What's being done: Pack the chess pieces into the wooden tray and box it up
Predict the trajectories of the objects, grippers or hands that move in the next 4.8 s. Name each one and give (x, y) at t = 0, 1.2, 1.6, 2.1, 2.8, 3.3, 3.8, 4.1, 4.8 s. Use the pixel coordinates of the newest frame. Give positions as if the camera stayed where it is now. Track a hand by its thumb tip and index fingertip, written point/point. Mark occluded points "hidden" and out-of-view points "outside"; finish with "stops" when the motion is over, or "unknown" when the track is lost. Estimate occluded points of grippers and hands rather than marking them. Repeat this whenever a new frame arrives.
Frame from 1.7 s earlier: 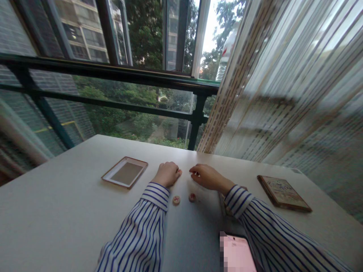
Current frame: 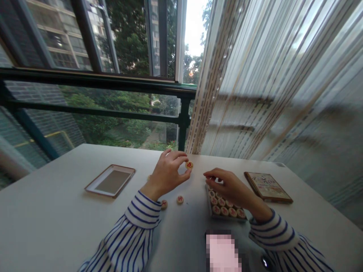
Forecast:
round wooden chess piece with red character: (189, 165) (210, 181) (212, 181) (212, 178) (212, 179) (212, 180) (213, 181) (214, 180) (220, 180)
left hand: (189, 168)/(190, 162) (211, 186)/(212, 180) (214, 187)/(212, 179) (214, 180)/(213, 177) (212, 175)/(212, 176) (212, 176)/(212, 177) (214, 179)/(214, 179) (212, 179)/(213, 178) (211, 191)/(213, 188)
right hand: (208, 180)/(203, 177) (212, 182)/(211, 182) (216, 178)/(213, 180) (217, 179)/(211, 179) (217, 182)/(211, 176) (215, 185)/(211, 177) (215, 186)/(211, 178) (217, 185)/(213, 178) (222, 183)/(220, 178)

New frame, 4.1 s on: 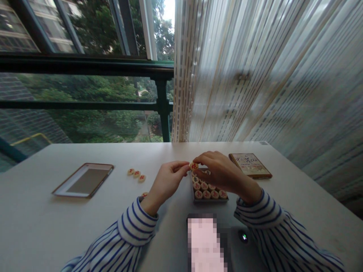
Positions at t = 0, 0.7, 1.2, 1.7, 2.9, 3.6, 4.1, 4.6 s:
round wooden chess piece with red character: (194, 166) (202, 165) (206, 171) (207, 173) stops
left hand: (191, 166)/(193, 164) (192, 177)/(195, 174) (192, 181)/(195, 176) (191, 182)/(193, 177) stops
right hand: (197, 171)/(194, 164) (203, 168)/(202, 163) (204, 173)/(205, 171) (205, 176)/(204, 174) (205, 177)/(203, 176) (208, 177)/(206, 179) stops

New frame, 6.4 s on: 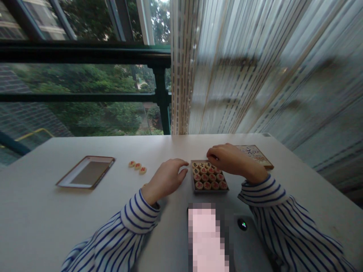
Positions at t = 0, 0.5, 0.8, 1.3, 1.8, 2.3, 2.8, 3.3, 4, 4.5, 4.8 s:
left hand: (187, 169)/(189, 165) (176, 155)/(178, 152) (172, 150)/(174, 148) (169, 149)/(171, 146) (165, 147)/(166, 143) (140, 154)/(142, 150) (136, 168)/(138, 164) (132, 169)/(135, 163) (127, 169)/(130, 163) (125, 168)/(129, 162) (124, 168)/(129, 162)
right hand: (210, 156)/(211, 160) (209, 149)/(210, 152) (209, 145)/(210, 148) (210, 144)/(205, 143) (203, 151)/(197, 150) (199, 156)/(192, 155) (200, 152)/(195, 150) (197, 156)/(193, 153) (145, 165)/(149, 159) (136, 166)/(143, 162) (137, 165)/(145, 165)

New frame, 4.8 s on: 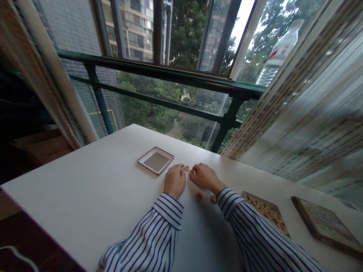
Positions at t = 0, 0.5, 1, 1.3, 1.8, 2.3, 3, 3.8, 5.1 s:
round wooden chess piece with red character: (192, 172) (193, 169) (193, 168) (193, 169) (197, 172) (198, 172) (206, 182) (219, 190) (250, 197)
left hand: (182, 170)/(185, 166) (183, 169)/(185, 165) (188, 166)/(190, 166) (192, 167)/(193, 168) (197, 169)/(198, 169) (202, 174)/(200, 172) (209, 179)/(206, 177) (221, 188)/(216, 184) (251, 198)/(247, 191)
right hand: (191, 172)/(194, 174) (194, 171)/(195, 168) (193, 170)/(194, 167) (193, 171)/(194, 169) (199, 175)/(197, 171) (205, 178)/(198, 173) (223, 184)/(217, 176) (239, 192)/(232, 185) (257, 200)/(248, 197)

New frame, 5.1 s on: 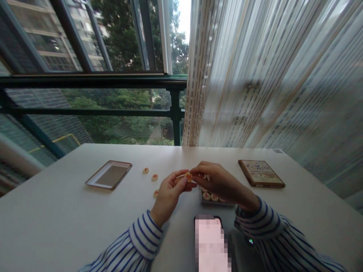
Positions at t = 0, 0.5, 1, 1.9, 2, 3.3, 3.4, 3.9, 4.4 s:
round wooden chess piece with red character: (189, 177) (197, 168) (199, 166) (200, 167) (199, 167) (200, 169) (200, 169) (200, 170) (204, 171)
left hand: (188, 177)/(190, 172) (198, 166)/(198, 164) (199, 164)/(202, 162) (198, 166)/(200, 164) (198, 166)/(200, 164) (200, 168)/(201, 166) (200, 168)/(201, 166) (200, 169)/(201, 167) (197, 172)/(197, 168)
right hand: (193, 177)/(189, 177) (203, 168)/(196, 166) (203, 168)/(197, 164) (204, 170)/(198, 165) (204, 170)/(198, 165) (204, 173)/(199, 167) (203, 172)/(199, 167) (204, 173)/(200, 168) (206, 173)/(203, 170)

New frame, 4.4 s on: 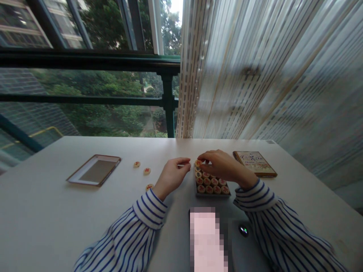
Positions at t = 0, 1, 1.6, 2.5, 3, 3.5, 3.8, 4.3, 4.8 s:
round wooden chess piece with red character: (199, 163) (200, 169) stops
left hand: (192, 164)/(192, 160) (191, 169)/(192, 164) stops
right hand: (201, 165)/(198, 162) (200, 171)/(202, 170) (200, 172)/(203, 173) stops

